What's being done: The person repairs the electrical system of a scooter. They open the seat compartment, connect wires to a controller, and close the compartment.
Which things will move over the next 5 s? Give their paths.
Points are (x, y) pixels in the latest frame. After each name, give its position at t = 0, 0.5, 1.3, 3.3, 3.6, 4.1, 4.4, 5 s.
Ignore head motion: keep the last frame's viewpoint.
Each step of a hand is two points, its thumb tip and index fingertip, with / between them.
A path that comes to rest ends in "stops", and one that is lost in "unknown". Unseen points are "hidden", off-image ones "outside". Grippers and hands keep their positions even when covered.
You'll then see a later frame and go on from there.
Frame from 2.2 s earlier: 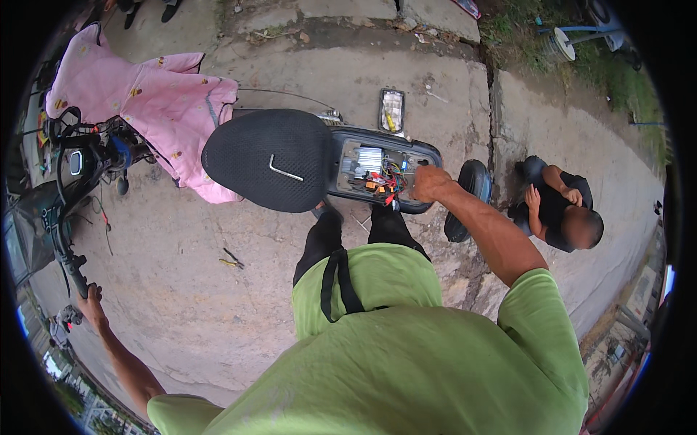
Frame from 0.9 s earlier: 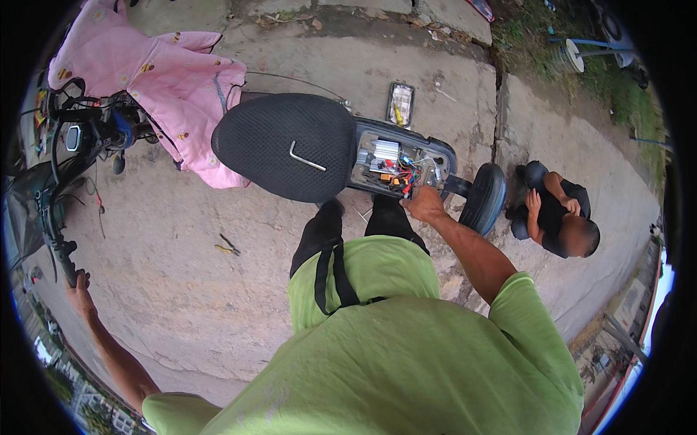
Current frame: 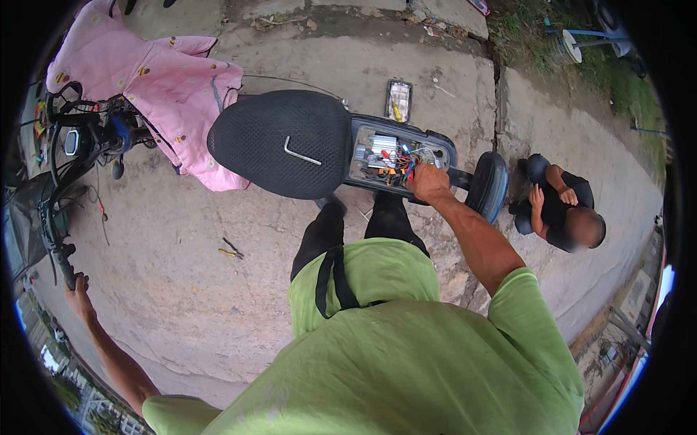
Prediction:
left hand: (78, 276)/(73, 268) (80, 278)/(76, 270) (80, 279)/(78, 274) (370, 172)/(371, 180) (376, 172)/(375, 168) (372, 173)/(378, 170) (379, 172)/(382, 166) (390, 181)/(374, 174)
right hand: (408, 184)/(421, 176) (392, 181)/(419, 182) (440, 154)/(450, 145) (394, 178)/(402, 159) (395, 176)/(401, 165) (388, 165)/(396, 173) (387, 160)/(396, 169) (393, 159)/(394, 167)

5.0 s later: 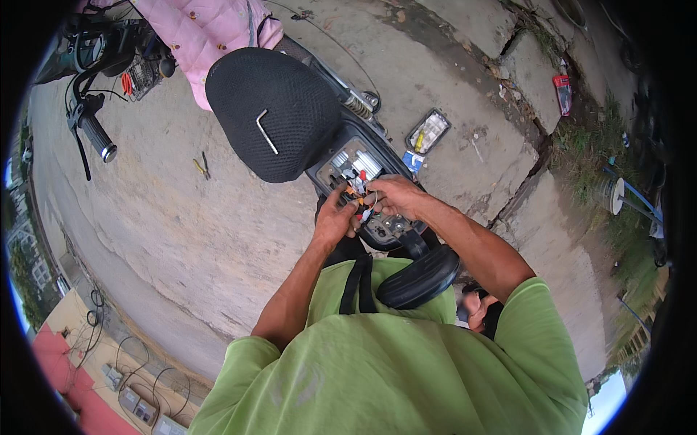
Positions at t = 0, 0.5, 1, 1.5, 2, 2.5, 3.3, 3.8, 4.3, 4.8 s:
left hand: (354, 202)/(345, 185) (362, 214)/(356, 189) (360, 214)/(351, 187) (366, 209)/(351, 185) (365, 219)/(351, 186) (367, 231)/(354, 223) (374, 217)/(367, 216) (372, 230)/(366, 218) (349, 221)/(351, 218) (348, 217)/(352, 214)
right hand: (369, 185)/(367, 191) (388, 208)/(389, 193) (381, 209)/(389, 192) (380, 202)/(384, 188) (381, 201)/(382, 190) (381, 199)/(387, 183) (389, 207)/(397, 196) (390, 198)/(397, 193) (390, 201)/(399, 192) (378, 212)/(386, 193)

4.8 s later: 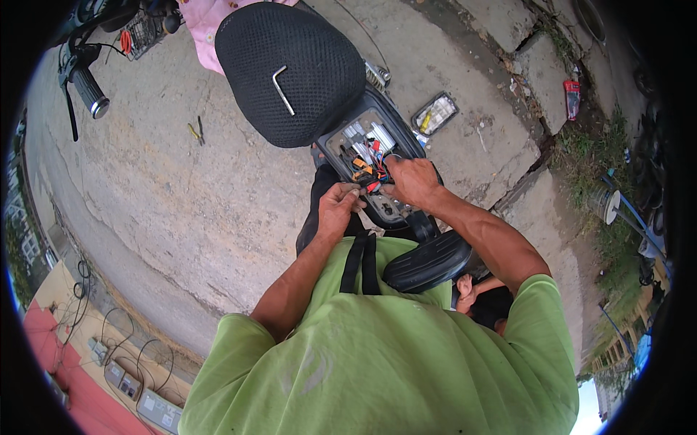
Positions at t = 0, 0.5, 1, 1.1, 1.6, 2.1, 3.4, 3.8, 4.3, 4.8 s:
bundle of colored wires with connectors: (371, 173) (374, 173) (376, 169) (376, 167) (372, 165) (380, 164) (385, 158) stops
left hand: (355, 191)/(359, 189) (352, 193)/(355, 192) (362, 208)/(362, 205) (368, 211)/(367, 206) (364, 187)/(365, 182) (371, 169)/(367, 169) (379, 160)/(373, 160) (386, 181)/(381, 194) (376, 199)/(378, 204) (368, 202)/(365, 202)
right hand: (388, 189)/(397, 170) (391, 163)/(399, 163) (394, 158)/(400, 160) (393, 156)/(399, 161) (389, 154)/(395, 164) (396, 162)/(402, 150) (396, 179)/(405, 169) stops

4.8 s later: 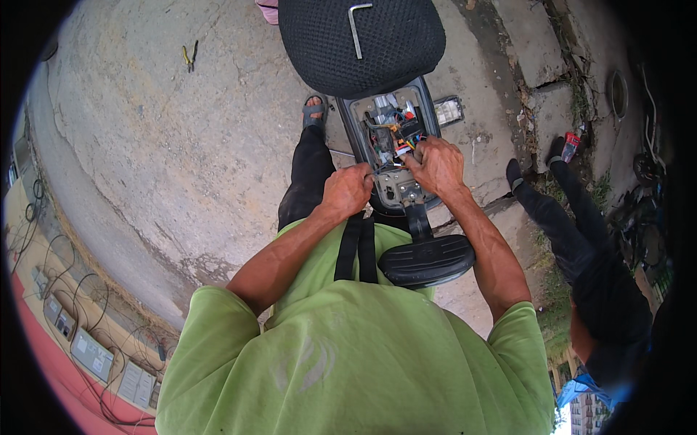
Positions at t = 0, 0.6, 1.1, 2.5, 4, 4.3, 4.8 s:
left hand: (371, 179)/(366, 178) (359, 164)/(356, 161) (376, 192)/(374, 188) (346, 188)/(349, 188) (354, 216)/(357, 212) (353, 218)/(356, 213) (392, 190)/(384, 156)
right hand: (409, 160)/(423, 161) (411, 158)/(427, 158) (412, 152)/(426, 154) (411, 151)/(425, 157) (399, 151)/(389, 120) (401, 152)/(393, 122) (401, 152)/(395, 121)

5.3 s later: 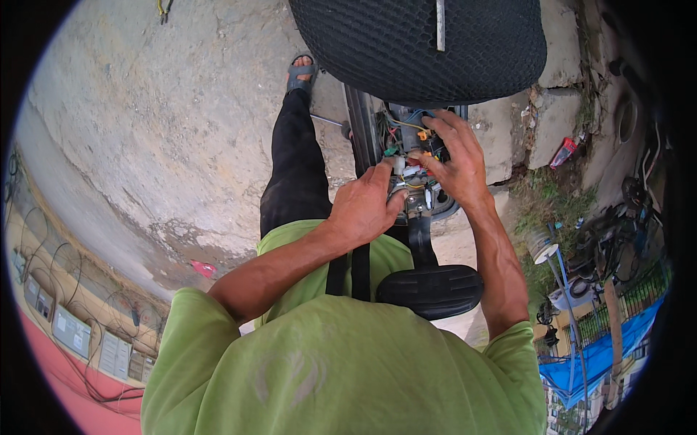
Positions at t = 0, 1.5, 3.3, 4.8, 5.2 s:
left hand: (402, 198)/(390, 159) (399, 176)/(388, 169) (399, 186)/(386, 176) (385, 161)/(391, 153) (376, 163)/(388, 151)
right hand: (420, 156)/(427, 119) (422, 155)/(433, 117) (417, 159)/(431, 119) (425, 204)/(436, 188) (427, 181)/(438, 174)

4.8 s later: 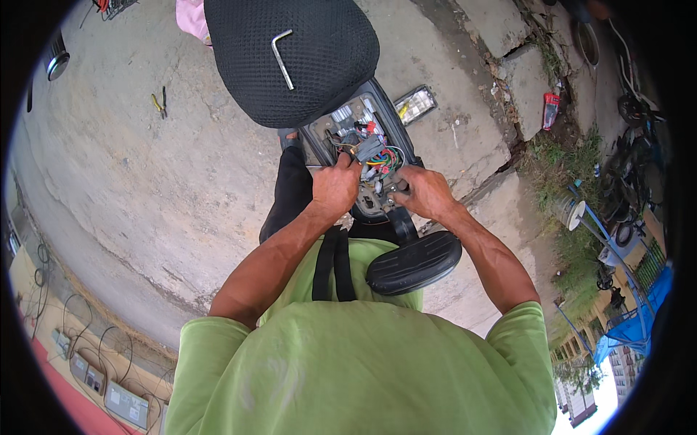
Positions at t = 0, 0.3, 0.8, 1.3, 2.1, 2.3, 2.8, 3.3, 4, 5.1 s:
bundle of colored wires with connectors: (376, 158) (366, 156) (363, 156) (366, 161) (360, 154) (363, 150) (360, 153) (360, 149) (386, 166) (372, 163)
left hand: (352, 175)/(356, 168) (340, 177)/(345, 165) (343, 171)/(344, 164) (338, 165)/(332, 158) (342, 186)/(338, 183) (339, 178)/(336, 174) (317, 151)/(313, 155) (180, 138)/(190, 122) unknown
right hand: (395, 197)/(401, 181) (389, 177)/(396, 169) (387, 157)/(388, 158) (398, 175)/(401, 170) (354, 192)/(348, 175) (352, 185)/(349, 178) (361, 164)/(359, 168) (360, 157)/(358, 161) (387, 175)/(381, 178) (380, 174)/(373, 175)

